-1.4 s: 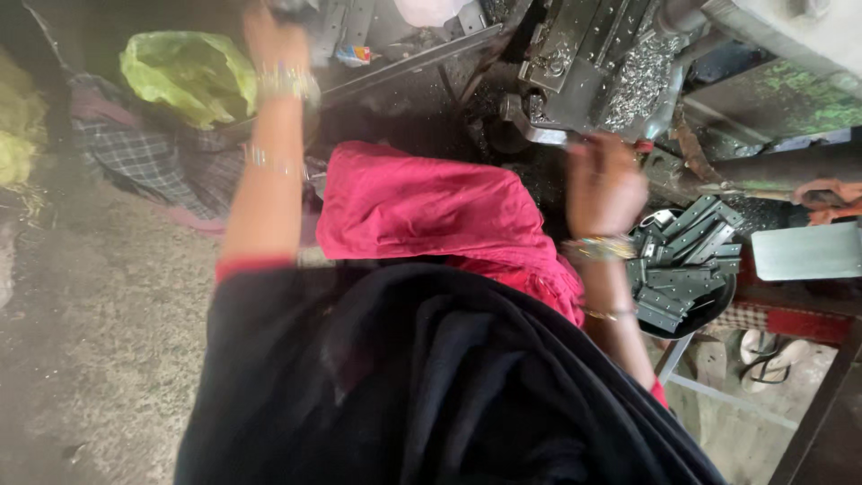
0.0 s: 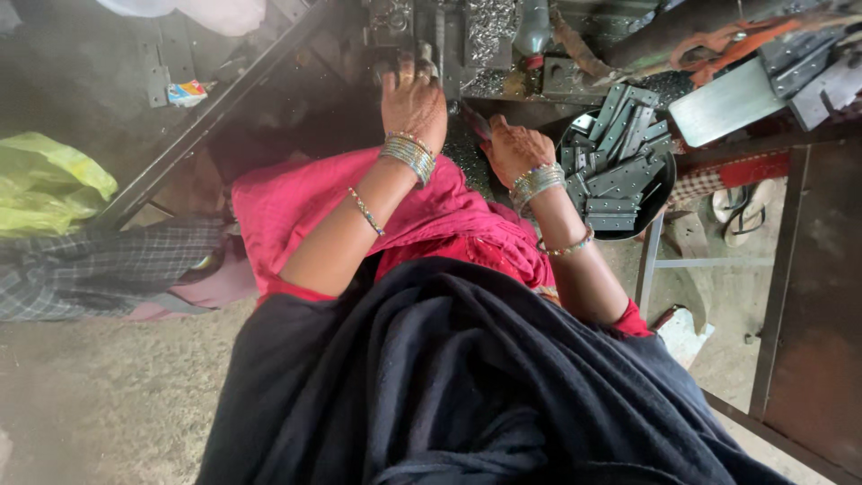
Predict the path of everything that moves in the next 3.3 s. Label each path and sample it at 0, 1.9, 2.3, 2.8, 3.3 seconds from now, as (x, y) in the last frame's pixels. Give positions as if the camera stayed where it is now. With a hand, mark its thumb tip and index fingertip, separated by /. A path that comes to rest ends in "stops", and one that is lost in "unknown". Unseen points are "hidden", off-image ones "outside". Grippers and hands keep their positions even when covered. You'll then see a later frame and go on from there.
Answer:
steel hinge with holes: (426, 47) hidden (479, 5) (427, 27) (424, 18)
left hand: (434, 81)/(431, 63) (430, 37)/(422, 40) (458, 49)/(466, 27) (436, 76)/(430, 54) (437, 63)/(431, 46)
right hand: (483, 140)/(499, 127) (475, 152)/(497, 143) (490, 119)/(518, 104) (467, 141)/(501, 136) (477, 157)/(500, 153)

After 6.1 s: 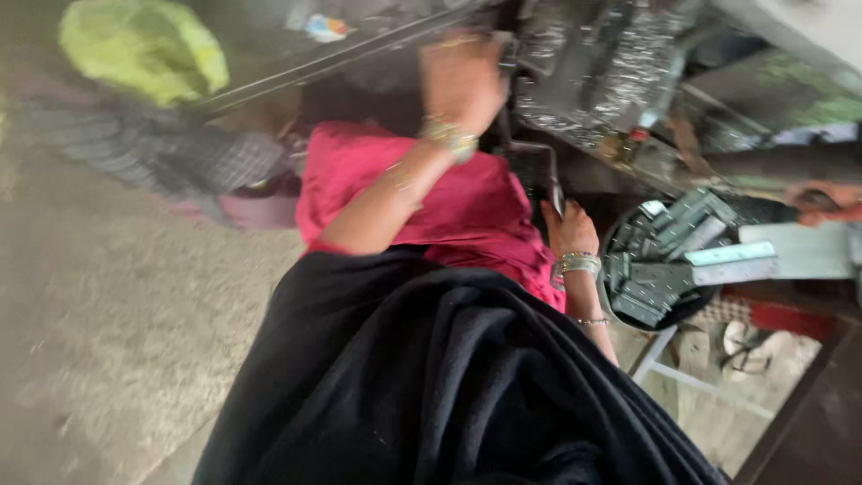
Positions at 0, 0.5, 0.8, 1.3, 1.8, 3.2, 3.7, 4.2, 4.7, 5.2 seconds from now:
steel hinge with holes: (302, 13) (390, 40) (446, 57) (543, 86) (551, 61) (575, 38) (583, 42) (591, 46) (599, 49) (560, 49)
right hand: (541, 203)/(559, 209) (545, 210)/(563, 220) (539, 211)/(556, 217) (537, 207)/(556, 205) (540, 200)/(562, 198) (536, 197)/(551, 206) (532, 201)/(554, 204) (541, 190)/(560, 191) (553, 175)/(575, 174) (549, 187)/(578, 181)

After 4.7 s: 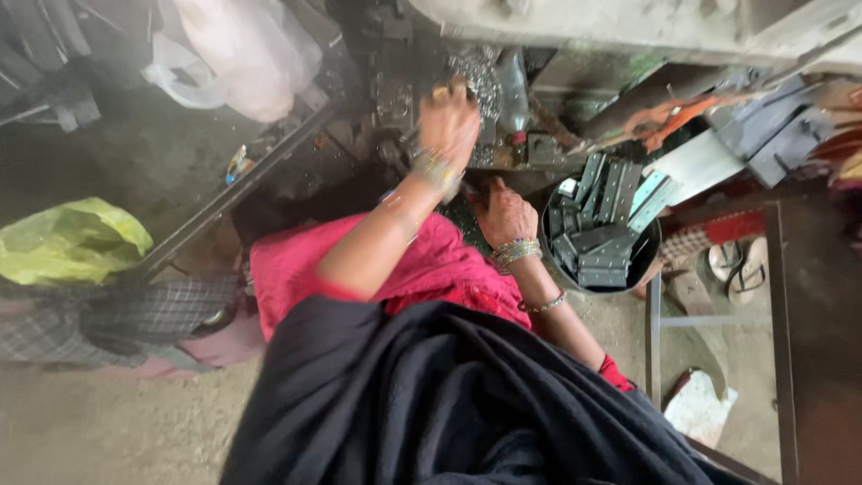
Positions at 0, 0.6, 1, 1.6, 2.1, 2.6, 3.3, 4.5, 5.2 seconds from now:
steel hinge with holes: (458, 89) (430, 102) (429, 101) (436, 99) (427, 87) hidden hidden hidden hidden
left hand: (453, 115)/(453, 109) (447, 129)/(439, 123) (450, 127)/(440, 117) (446, 136)/(438, 140) (446, 106)/(442, 102) (430, 80)/(433, 84) (165, 33)/(121, 25) (430, 123)/(421, 99) (436, 136)/(434, 114)
right hand: (475, 196)/(494, 187) (481, 207)/(501, 193) (486, 218)/(505, 210) (478, 234)/(493, 229) (471, 229)/(489, 230) (475, 232)/(493, 233) (501, 239)/(518, 238) (473, 175)/(485, 154) (471, 235)/(490, 232)

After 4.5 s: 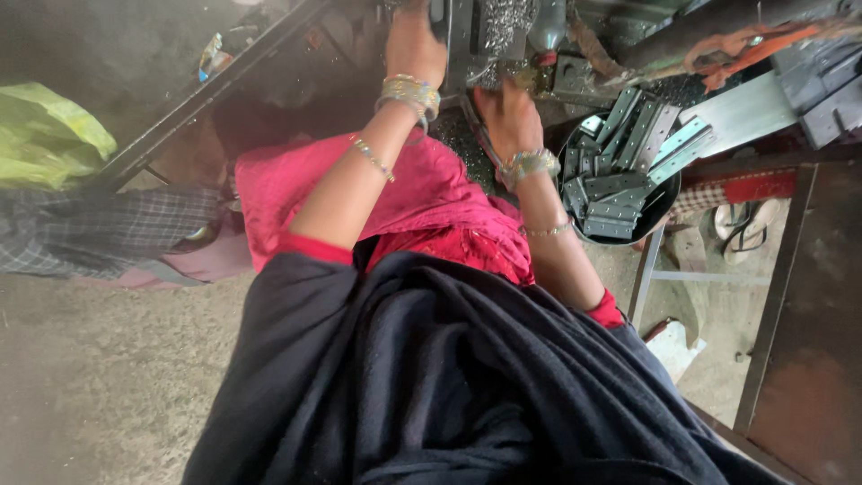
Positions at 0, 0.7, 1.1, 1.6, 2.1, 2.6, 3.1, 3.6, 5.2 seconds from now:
bent metal crank handle: (466, 102) (461, 114) (461, 114) (461, 102) (463, 95) (485, 124) (476, 109) (466, 123) (476, 119)
left hand: (437, 29)/outside (443, 47)/(443, 17) (455, 36)/(450, 20) (454, 4)/(451, 10) unknown
right hand: (481, 99)/(497, 75) (472, 168)/(493, 167) (475, 162)/(497, 158) (481, 156)/(502, 156) (483, 144)/(507, 142) (479, 140)/(502, 133) (482, 153)/(505, 140) (479, 164)/(501, 161) (492, 168)/(514, 171)

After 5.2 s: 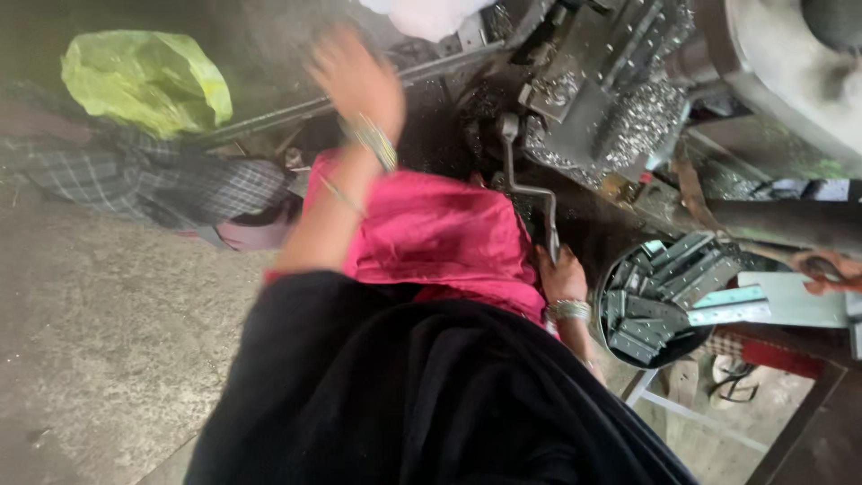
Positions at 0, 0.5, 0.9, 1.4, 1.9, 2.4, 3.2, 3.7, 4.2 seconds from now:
bent metal crank handle: (545, 194) (554, 192) (543, 181) (540, 187) (538, 183) (541, 177) (535, 184) (547, 180) (555, 171)
right hand: (544, 245)/(561, 255) (548, 255)/(566, 260) (533, 238)/(550, 243) (531, 236)/(552, 237) (529, 237)/(547, 241) (535, 232)/(555, 239) (532, 235)/(552, 237) (538, 233)/(563, 235) (555, 219)/(578, 224)

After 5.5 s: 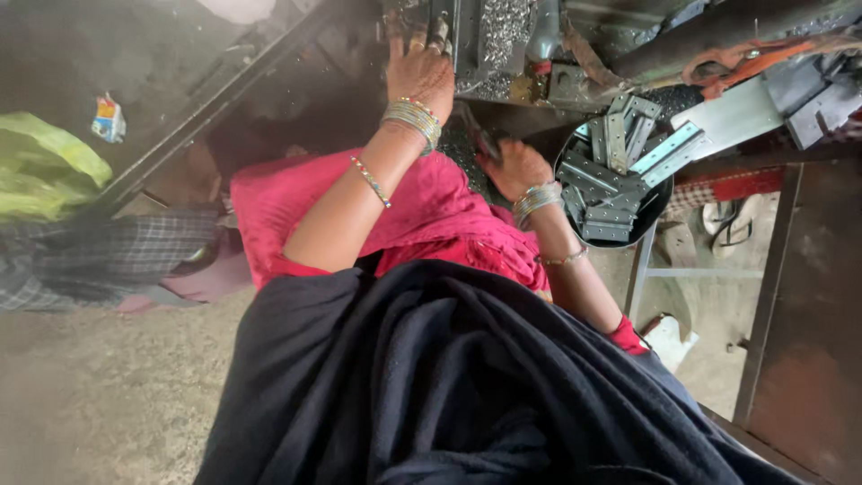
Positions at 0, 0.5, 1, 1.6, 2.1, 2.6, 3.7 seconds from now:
bent metal crank handle: (465, 110) (464, 114) (454, 124) (453, 114) (452, 115) (447, 115) (491, 129)
steel hinge with holes: (434, 27) (431, 13) (429, 0) (429, 3) hidden hidden hidden
left hand: (445, 72)/(445, 52) (436, 45)/(436, 39) (441, 26)/(437, 17) (434, 24)/(430, 21) outside outside unknown
right hand: (478, 164)/(500, 157) (481, 167)/(505, 158) (470, 171)/(487, 171) (470, 168)/(490, 168) (463, 166)/(480, 160) (466, 167)/(485, 162) (513, 179)/(529, 178)

